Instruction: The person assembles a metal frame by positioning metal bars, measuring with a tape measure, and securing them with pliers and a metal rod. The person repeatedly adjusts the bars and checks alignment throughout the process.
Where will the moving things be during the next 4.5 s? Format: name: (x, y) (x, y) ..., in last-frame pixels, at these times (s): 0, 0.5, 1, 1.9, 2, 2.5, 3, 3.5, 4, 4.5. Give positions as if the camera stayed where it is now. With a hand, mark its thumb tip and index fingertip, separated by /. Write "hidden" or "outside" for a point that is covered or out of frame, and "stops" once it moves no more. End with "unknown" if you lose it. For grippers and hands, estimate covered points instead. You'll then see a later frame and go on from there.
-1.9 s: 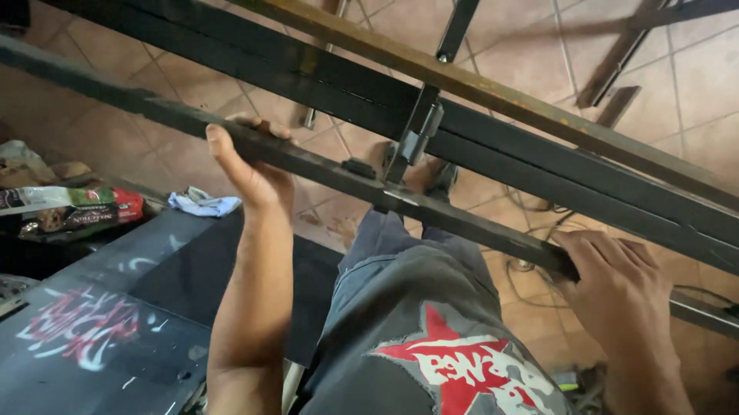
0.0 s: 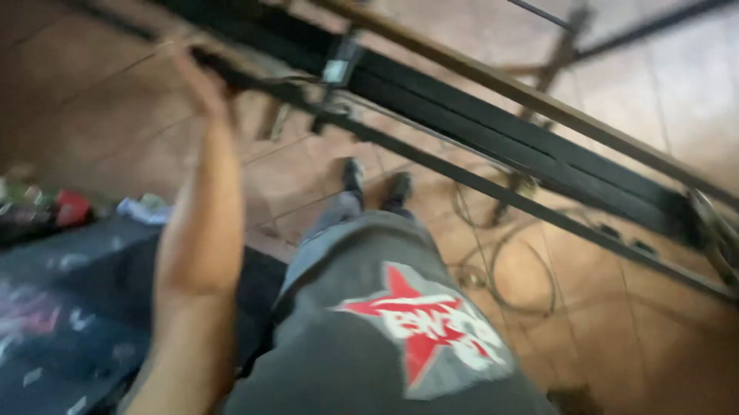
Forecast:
long black square metal bar: (387, 142) (383, 138) (385, 139) (373, 140) (372, 139) (384, 89) (387, 86) (396, 78) stops
black and yellow tape measure: hidden hidden (620, 277) (511, 240) (512, 238) (545, 205) (542, 195) (453, 217) (394, 226) (423, 257)
left hand: (176, 46)/(190, 43) (178, 47)/(221, 65) (184, 47)/(212, 52) (179, 49)/(220, 57) (180, 50)/(221, 57) outside/(228, 11) outside/(239, 22) (291, 114)/(302, 126) (370, 212)/(382, 191) (399, 248)/(393, 232)

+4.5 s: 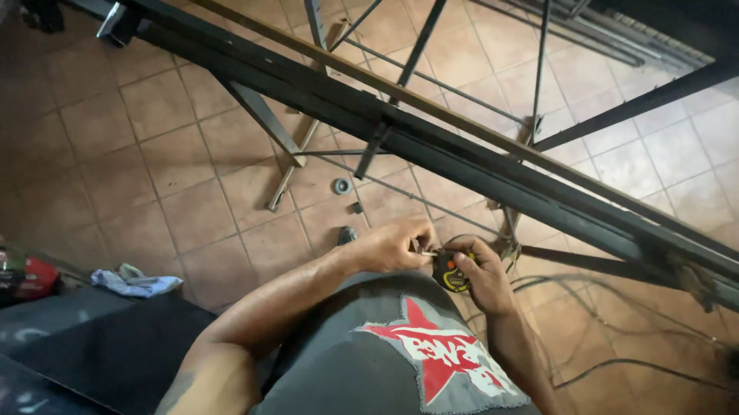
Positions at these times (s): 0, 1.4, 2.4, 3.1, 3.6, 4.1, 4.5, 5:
black and yellow tape measure: (454, 271) (472, 85) (455, 62) (433, 162) (378, 207) (337, 221) (325, 230) (314, 226)
left hand: (434, 260)/(428, 246) (403, 161)/(407, 163) (389, 120)/(390, 123) (426, 168)/(421, 147) (392, 190)/(396, 183) (341, 187)/(339, 188) (331, 197)/(332, 196) (326, 192)/(327, 193)
right hand: (453, 254)/(446, 246) (443, 75)/(445, 76) (428, 58)/(427, 58) (421, 137)/(416, 146) (396, 177)/(395, 174) (391, 195)/(384, 186) (392, 173)/(385, 161) (391, 176)/(378, 157)

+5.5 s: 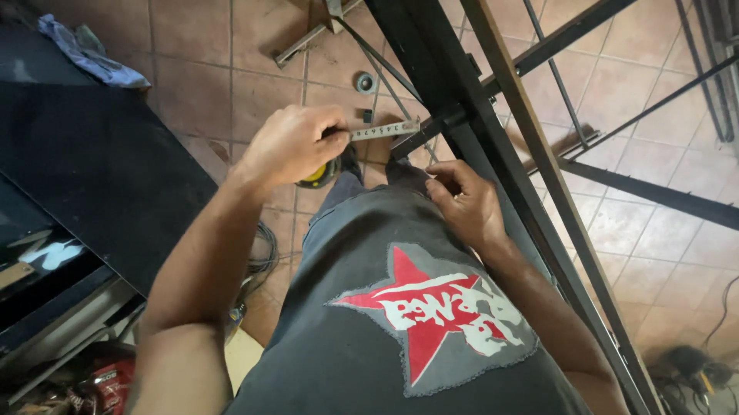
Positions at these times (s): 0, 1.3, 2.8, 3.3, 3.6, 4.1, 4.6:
long black square metal bar: (497, 136) (483, 148) (437, 163) stops
black and yellow tape measure: (318, 172) (377, 86) (318, 86) stops
left hand: (348, 142)/(350, 138) (395, 20)/(392, 6) (330, 16)/(345, 19) (332, 16)/(352, 8) (330, 17)/(349, 13) (331, 17)/(350, 7) (330, 14)/(347, 13)
right hand: (428, 183)/(427, 168) (551, 284)/(579, 265) (510, 309)/(531, 303) stops

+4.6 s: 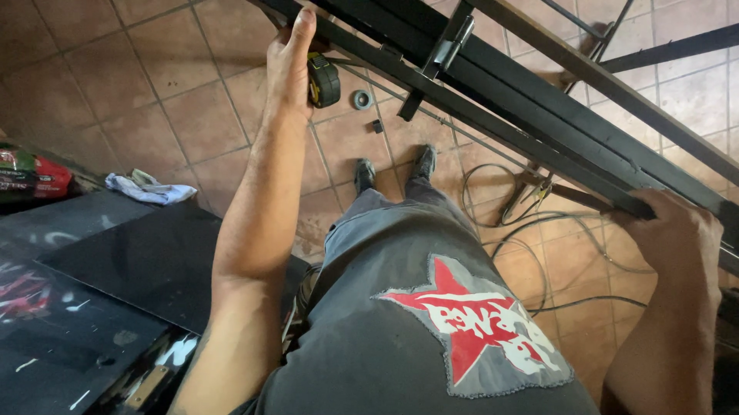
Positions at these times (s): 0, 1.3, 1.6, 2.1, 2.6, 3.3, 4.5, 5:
long black square metal bar: (456, 106) (452, 103) (452, 103) (452, 103) (452, 103) hidden (673, 261) (675, 261)
black and yellow tape measure: (322, 81) (479, 175) (557, 176) (598, 145) (626, 171) (637, 168) stops
left hand: (306, 17)/(319, 17) (511, 129)/(512, 113) (538, 209)/(614, 154) (591, 159)/(649, 151) (653, 182)/(691, 180) outside outside outside
right hand: (614, 214)/(631, 197) (469, 218)/(484, 160) (548, 187)/(561, 163) (624, 268)/(623, 254) (702, 299)/(694, 290) outside outside outside

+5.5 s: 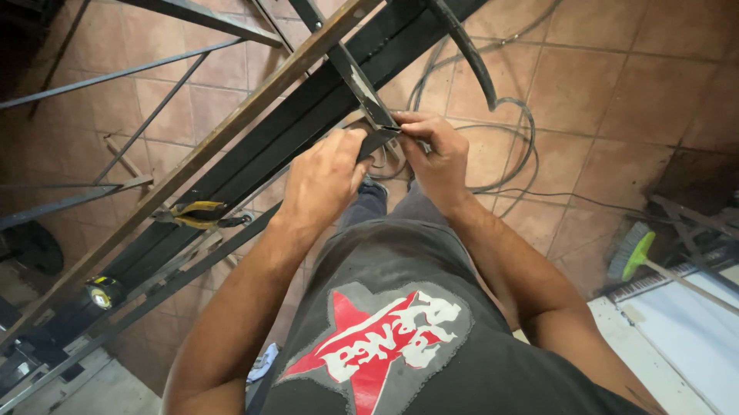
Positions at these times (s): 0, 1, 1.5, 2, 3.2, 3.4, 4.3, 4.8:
left hand: (371, 163)/(363, 133) (368, 162)/(359, 134) (367, 162)/(360, 133) (366, 147)/(380, 117) (357, 146)/(375, 123) (356, 147)/(375, 124) (365, 147)/(370, 114) (380, 146)/(370, 125)
right hand: (394, 132)/(399, 130) (393, 131)/(399, 132) (392, 130)/(400, 127) (394, 131)/(403, 129) (413, 127)/(411, 108) (414, 126)/(412, 108) (403, 127)/(405, 113) (398, 125)/(403, 119)

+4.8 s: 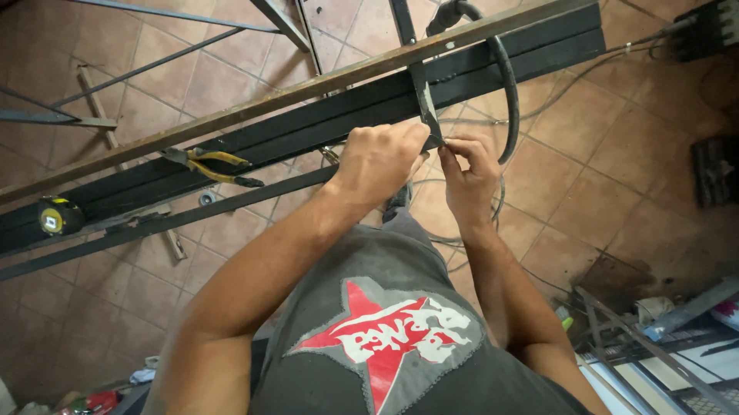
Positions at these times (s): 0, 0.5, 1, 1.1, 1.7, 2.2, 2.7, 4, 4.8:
long black square metal bar: (214, 209) (211, 209) (211, 209) (210, 208) (199, 197) stops
left hand: (422, 156)/(423, 135) (417, 161)/(418, 143) (419, 163)/(423, 139) (419, 163)/(424, 135) (427, 160)/(431, 120) (341, 247)/(333, 228) (125, 330)/(132, 316) outside outside/(13, 414)
right hand: (442, 144)/(449, 141) (443, 145)/(449, 138) (443, 147)/(449, 139) (439, 150)/(450, 137) (402, 174)/(403, 170) (315, 243)/(310, 230) (167, 280)/(163, 280) (119, 253)/(116, 260) outside

